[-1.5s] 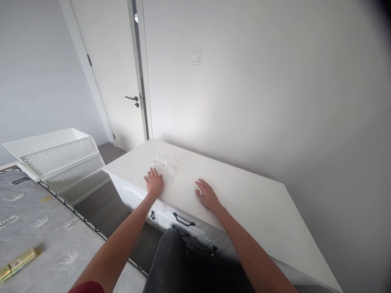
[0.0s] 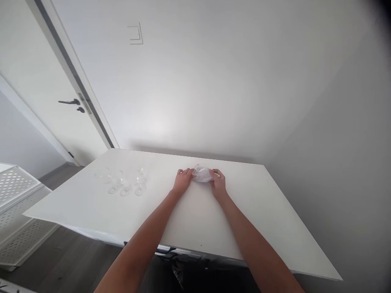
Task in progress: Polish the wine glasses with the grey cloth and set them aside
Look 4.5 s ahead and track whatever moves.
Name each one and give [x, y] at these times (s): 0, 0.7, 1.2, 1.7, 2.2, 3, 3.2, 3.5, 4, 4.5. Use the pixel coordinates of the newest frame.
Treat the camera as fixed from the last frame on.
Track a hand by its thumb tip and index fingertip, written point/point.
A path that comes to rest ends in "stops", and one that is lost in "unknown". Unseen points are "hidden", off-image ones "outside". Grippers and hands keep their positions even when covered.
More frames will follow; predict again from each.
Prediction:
grey cloth: [203, 174] [205, 172] [206, 173] [210, 175] [208, 177] [214, 169] [201, 168] [204, 168] [207, 171] [201, 174]
clear wine glass: [199, 172] [200, 172] [203, 175] [207, 178] [206, 178] [207, 172] [206, 172] [205, 172] [208, 174] [203, 171]
left hand: [194, 176]/[194, 174] [194, 176]/[194, 174] [196, 178]/[196, 175] [197, 179]/[197, 177] [198, 179]/[197, 176] [197, 176]/[196, 175] [198, 176]/[196, 182] [198, 174]/[193, 180] [201, 181]/[193, 186] [202, 179]/[197, 185]
right hand: [210, 171]/[212, 176] [206, 177]/[208, 174] [209, 171]/[207, 168] [215, 167]/[211, 170] [213, 167]/[208, 172] [223, 166]/[218, 166] [216, 167]/[209, 170] [204, 173]/[207, 161] [201, 175]/[206, 167] [201, 173]/[198, 166]

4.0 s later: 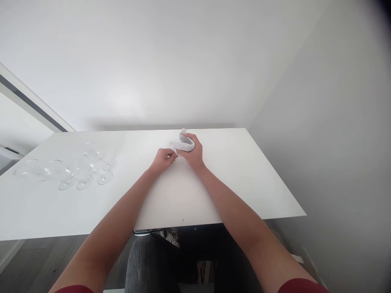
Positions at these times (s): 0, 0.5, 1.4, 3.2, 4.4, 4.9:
grey cloth: [184, 142] [178, 147] [169, 161] [180, 152] [169, 163] [182, 170]
clear wine glass: [183, 146] [176, 142] [161, 143] [162, 143] [167, 143] [189, 143]
left hand: [179, 154]/[171, 162] [180, 153]/[176, 159] [160, 143]/[170, 139] [163, 154]/[164, 137] [169, 148]/[165, 133] [172, 147]/[169, 133]
right hand: [177, 148]/[183, 137] [175, 146]/[173, 138] [166, 156]/[165, 157] [182, 146]/[182, 147] [172, 166]/[166, 157] [184, 176]/[185, 158]

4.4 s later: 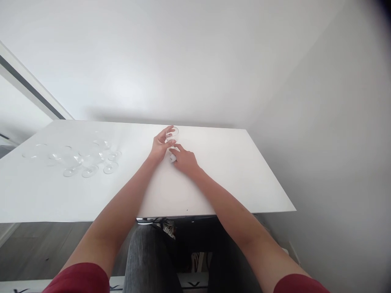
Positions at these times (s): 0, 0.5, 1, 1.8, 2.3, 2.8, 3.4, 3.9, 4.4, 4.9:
grey cloth: [173, 156] [185, 164] [206, 164] [151, 185] [87, 164] [172, 138] [178, 139] [177, 142] [180, 140] [182, 139]
clear wine glass: [172, 137] [194, 139] [216, 141] stops
clear wine glass: [106, 156] [106, 156] [106, 156] [106, 156] [95, 151] [161, 124] [163, 135] [154, 129] [152, 128] [157, 129]
left hand: [175, 141]/[172, 127] [178, 141]/[175, 127] [178, 139]/[167, 150] [167, 134]/[158, 146] [170, 134]/[160, 146] [168, 131]/[169, 137] [167, 131]/[169, 128] [146, 124]/[158, 126] [149, 124]/[159, 124] [155, 124]/[162, 124]
right hand: [176, 160]/[170, 151] [187, 169]/[189, 153] [206, 168]/[208, 155] [158, 186]/[147, 167] [94, 167]/[89, 162] [173, 139]/[172, 132] [183, 136]/[177, 137] [186, 133]/[186, 134] unknown

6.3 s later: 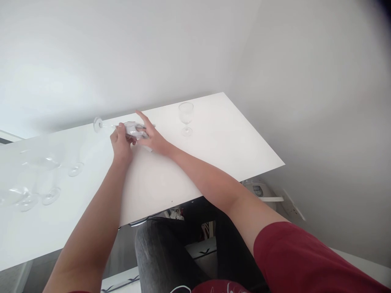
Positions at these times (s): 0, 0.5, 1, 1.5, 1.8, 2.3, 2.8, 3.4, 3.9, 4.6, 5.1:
grey cloth: [136, 131] [137, 126] [138, 134] [148, 128] [154, 124] [153, 124] [149, 126] [142, 119] [146, 123] [144, 130] [139, 140]
clear wine glass: [124, 129] [125, 125] [124, 128] [135, 128] [144, 130] [144, 129] [141, 128] [143, 129] [146, 130] [144, 124] [141, 118]
left hand: [116, 121]/[130, 128] [121, 123]/[126, 121] [118, 122]/[124, 122] [128, 127]/[128, 125] [131, 124]/[137, 130] [141, 137]/[136, 134] [137, 130]/[135, 132] [143, 136]/[141, 139] [147, 139]/[145, 140] [148, 137]/[134, 142] [126, 125]/[130, 124]
right hand: [136, 139]/[131, 117] [143, 133]/[138, 113] [141, 130]/[133, 121] [141, 125]/[143, 116] [146, 119]/[152, 115] [157, 111]/[156, 111] [159, 114]/[152, 117] [141, 121]/[144, 117] [143, 122]/[146, 119] [135, 126]/[141, 123] [138, 120]/[138, 130]

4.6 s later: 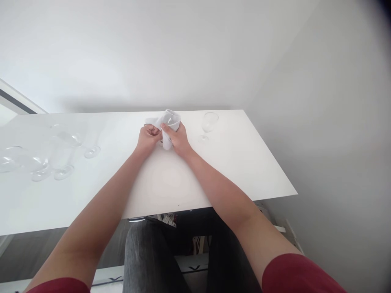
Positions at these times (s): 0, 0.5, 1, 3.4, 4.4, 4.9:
grey cloth: [167, 128] [159, 136] [154, 147] [165, 175] [167, 179] [188, 164]
clear wine glass: [169, 122] [167, 117] [151, 123] [155, 120] [169, 121] [169, 116]
left hand: [168, 135]/[154, 137] [152, 120]/[155, 120] [145, 115]/[155, 115] [158, 123]/[154, 113] [170, 139]/[170, 140] [169, 139]/[173, 136]
right hand: [161, 123]/[165, 121] [164, 117]/[161, 127] [150, 132]/[152, 135] [143, 158]/[152, 158] [151, 172]/[163, 168] [195, 151]/[198, 141]

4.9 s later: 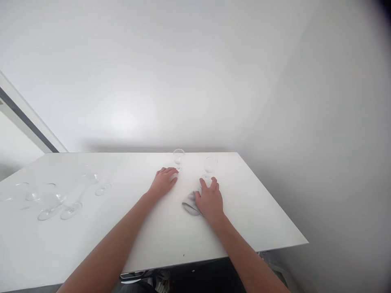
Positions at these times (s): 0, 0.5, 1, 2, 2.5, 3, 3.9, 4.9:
grey cloth: [192, 203] [186, 194] [185, 192] [185, 194] [186, 194] [181, 196] [166, 180] [167, 181]
clear wine glass: [210, 167] [196, 158] stops
clear wine glass: [97, 180] [97, 180] [97, 180] [97, 180] [104, 179] [143, 174] [151, 177] [155, 174]
left hand: [175, 178]/[179, 174] [174, 177]/[178, 172] [174, 177]/[178, 172] [110, 182]/[103, 186] [82, 183]/[99, 173] [151, 174]/[147, 167] [150, 172]/[153, 174] [166, 185]/[161, 170]
right hand: [198, 190]/[201, 180] [190, 180]/[189, 171] [189, 179]/[189, 170] [189, 183]/[192, 186] [188, 183]/[188, 184] [184, 185]/[185, 183] [167, 187]/[169, 162] [165, 183]/[170, 160]

